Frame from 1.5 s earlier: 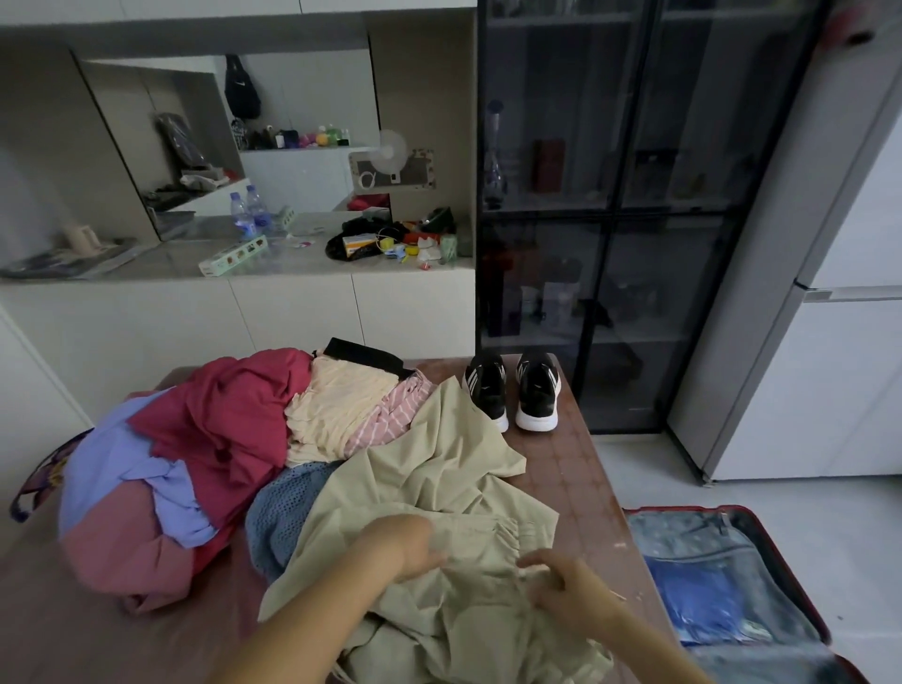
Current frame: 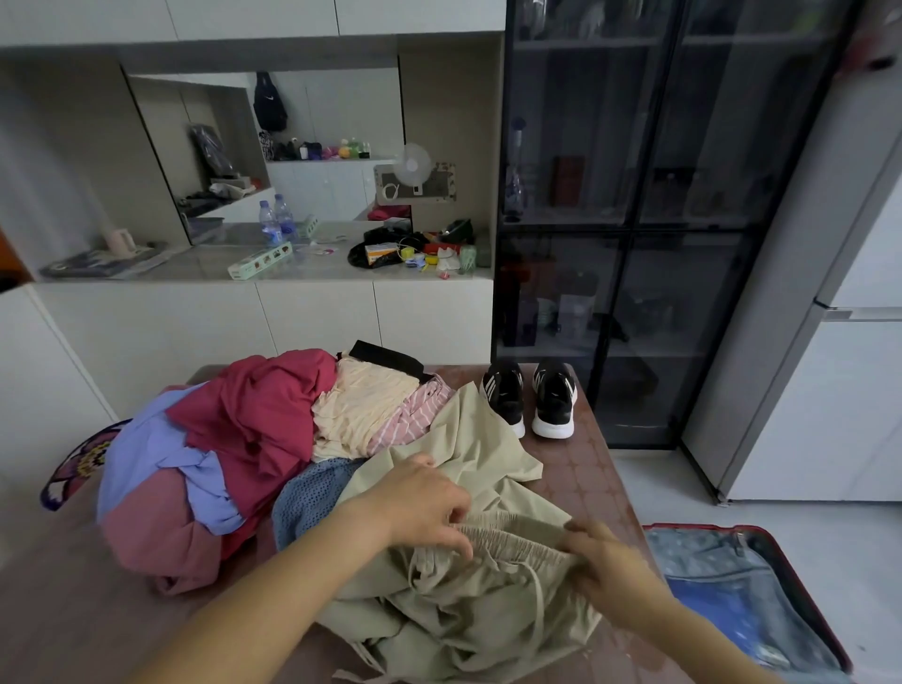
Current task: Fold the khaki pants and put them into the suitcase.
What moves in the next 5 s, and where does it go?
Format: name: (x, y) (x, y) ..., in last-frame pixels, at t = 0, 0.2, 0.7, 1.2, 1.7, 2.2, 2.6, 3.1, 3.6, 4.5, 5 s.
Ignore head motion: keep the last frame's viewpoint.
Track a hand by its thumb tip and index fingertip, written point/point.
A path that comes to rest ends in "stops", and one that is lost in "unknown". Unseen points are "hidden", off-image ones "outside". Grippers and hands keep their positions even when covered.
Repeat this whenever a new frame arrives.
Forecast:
khaki drawstring pants: (462, 550) (464, 539) (463, 549) (445, 546) (436, 537) (447, 507) (457, 504) (488, 503) (478, 532) (453, 452) (560, 536)
left hand: (477, 547)/(452, 515) (450, 588)/(443, 543) (404, 498)/(403, 493) (379, 489)/(378, 439) (343, 471)/(352, 460) (342, 412)/(350, 397) (344, 367)/(334, 360) (370, 431)/(366, 379) (469, 443)/(446, 450) (490, 193)/(503, 247) (361, 143)/(394, 204)
right hand: (569, 568)/(539, 541) (580, 524)/(553, 514) (586, 548)/(592, 541) (569, 534)/(575, 524) (545, 498)/(561, 497) (563, 437)/(587, 434) (583, 397)/(584, 384) (604, 342)/(600, 335) (566, 383)/(564, 377) (382, 646)/(436, 519) (743, 547)/(743, 543)

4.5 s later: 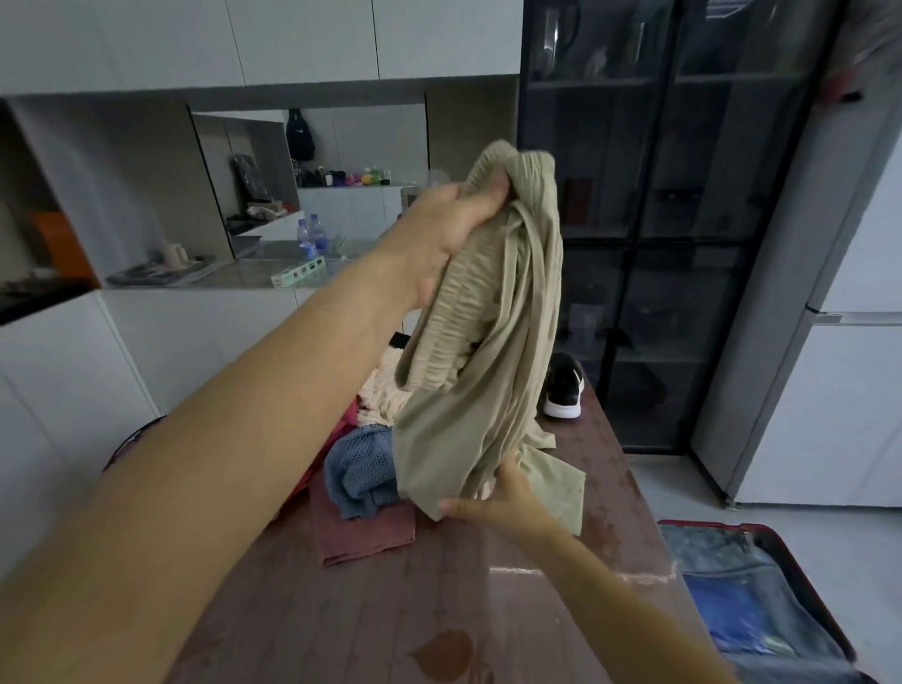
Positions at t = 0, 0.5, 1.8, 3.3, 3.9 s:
khaki drawstring pants: (486, 360) (558, 406) (528, 666) (613, 607) (609, 659)
left hand: (514, 181)/(521, 212) (450, 152)/(462, 185) (633, 401)/(593, 413) (493, 321)/(512, 314) (684, 396)/(622, 310)
right hand: (433, 508)/(467, 442) (693, 439)/(694, 437) (664, 499)/(621, 411) (757, 330)/(752, 339) (635, 374)/(639, 360)

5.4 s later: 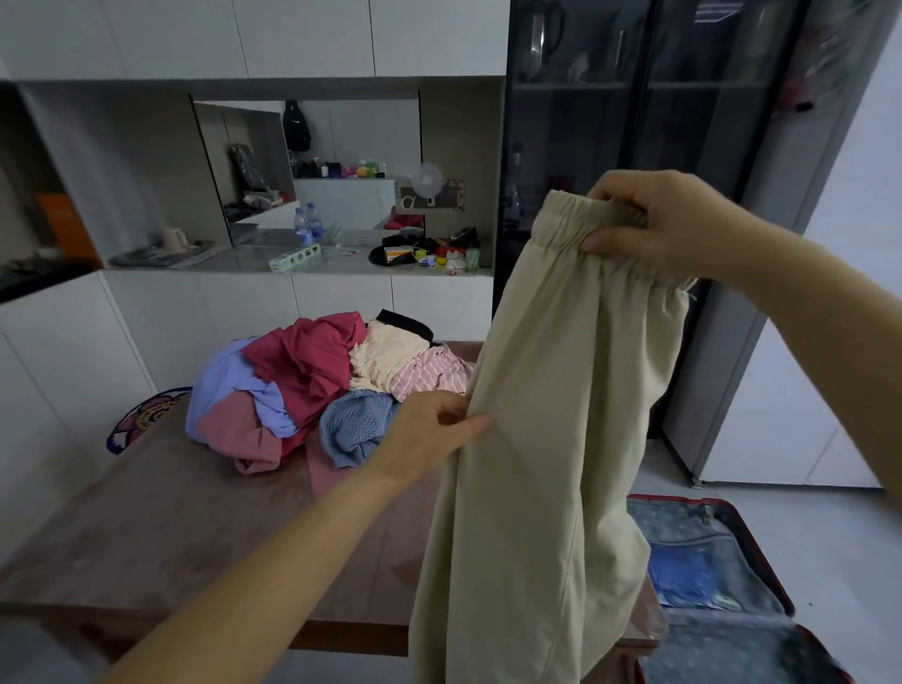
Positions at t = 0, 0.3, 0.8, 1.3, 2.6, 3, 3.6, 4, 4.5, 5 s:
khaki drawstring pants: (550, 458) (575, 433) hidden hidden hidden hidden hidden (496, 440) (511, 443) (518, 443)
left hand: (487, 421)/(487, 416) (508, 491)/(482, 499) unknown
right hand: (578, 244)/(585, 224) (624, 178)/(628, 154) unknown

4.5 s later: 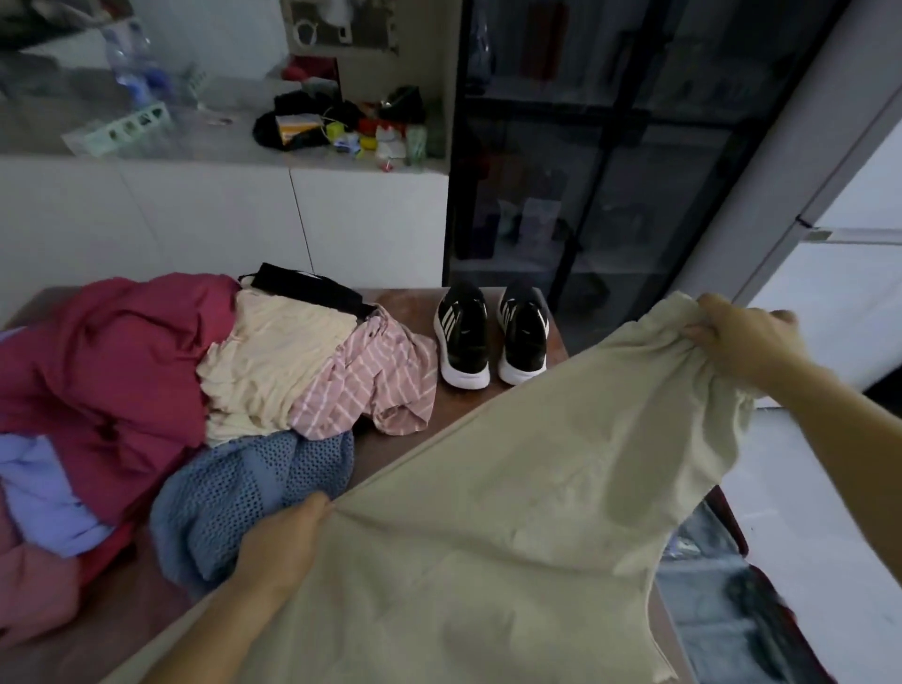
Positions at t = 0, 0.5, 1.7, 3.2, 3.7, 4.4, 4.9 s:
khaki drawstring pants: (507, 543) (509, 504) (492, 552) (381, 683) (386, 662) (447, 601) (432, 595)
left hand: (326, 507)/(318, 522) (475, 515)/(473, 491) (483, 420)/(488, 411) (214, 674)/(211, 636) outside (429, 551)/(427, 511) (514, 567)/(494, 497)
right hand: (694, 314)/(711, 322) (611, 326)/(627, 323) (586, 495)/(605, 495) (404, 615)/(407, 582) (457, 520)/(505, 482) (595, 506)/(631, 517) (613, 550)/(632, 540)

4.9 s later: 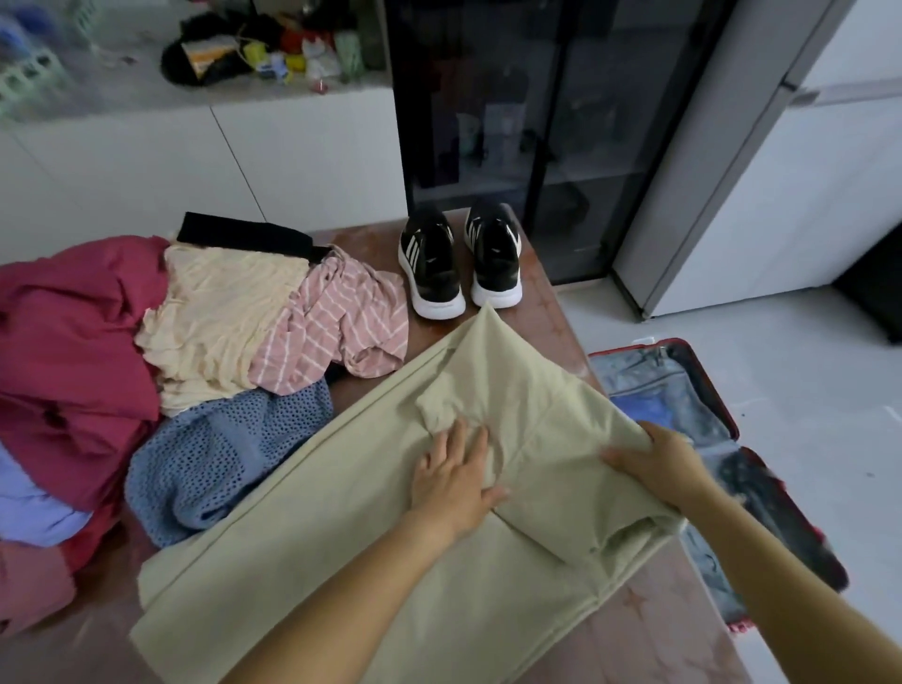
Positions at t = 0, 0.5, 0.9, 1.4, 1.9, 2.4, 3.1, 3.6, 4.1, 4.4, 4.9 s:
khaki drawstring pants: (430, 522) (379, 553) (371, 584) (387, 580) (446, 564) (414, 584) (428, 557) (431, 548) (425, 596) (426, 551) (426, 555)
left hand: (507, 484)/(481, 422) (370, 400)/(352, 398) (407, 518)/(372, 454) (457, 571)/(387, 503) (428, 481)/(409, 441) (412, 585)/(362, 513) (477, 582)/(464, 507) outside/(422, 574) outside/(391, 621) (330, 573)/(314, 577) (422, 589)/(410, 513)
right hand: (602, 453)/(621, 440) (469, 620)/(441, 616) outside/(430, 588) (510, 516)/(519, 525) (506, 602)/(475, 544) (431, 657)/(426, 552) (536, 644)/(501, 551) (582, 584)/(488, 500) (549, 594)/(517, 578) (517, 480)/(547, 482) (454, 547)/(452, 502)

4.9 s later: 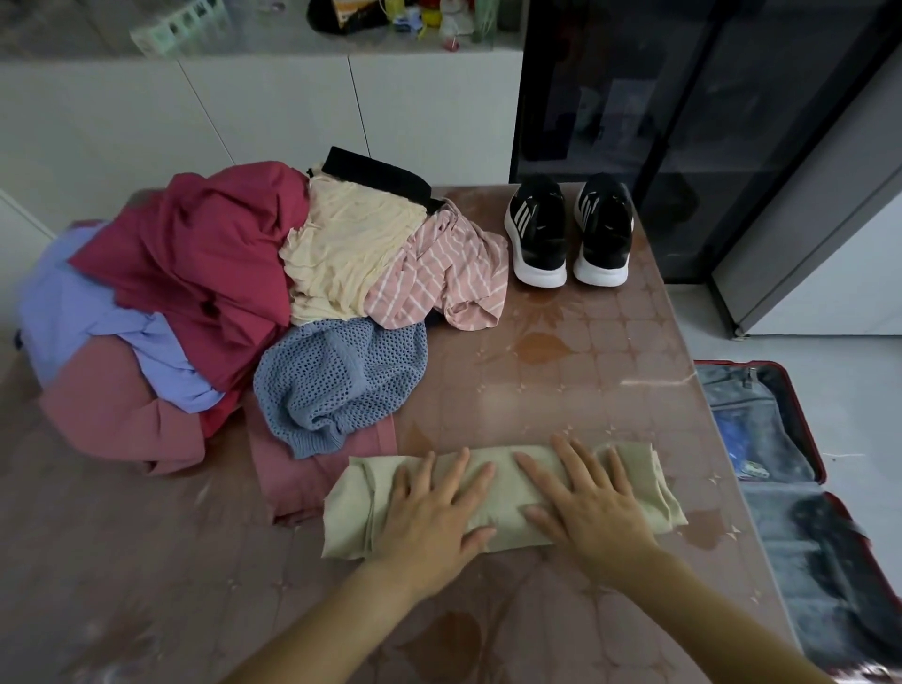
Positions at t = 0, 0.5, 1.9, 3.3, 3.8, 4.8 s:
khaki drawstring pants: (500, 498) (500, 499) (571, 541) (763, 557) (697, 517) outside
left hand: (494, 525)/(491, 457) (457, 504)/(445, 467) (468, 514)/(450, 493) (719, 541)/(702, 517) (663, 514)/(642, 501) outside/(892, 418)
right hand: (530, 496)/(529, 459) (544, 497)/(534, 448) (691, 550)/(708, 532) (828, 564)/(832, 559) (742, 522)/(750, 512) outside

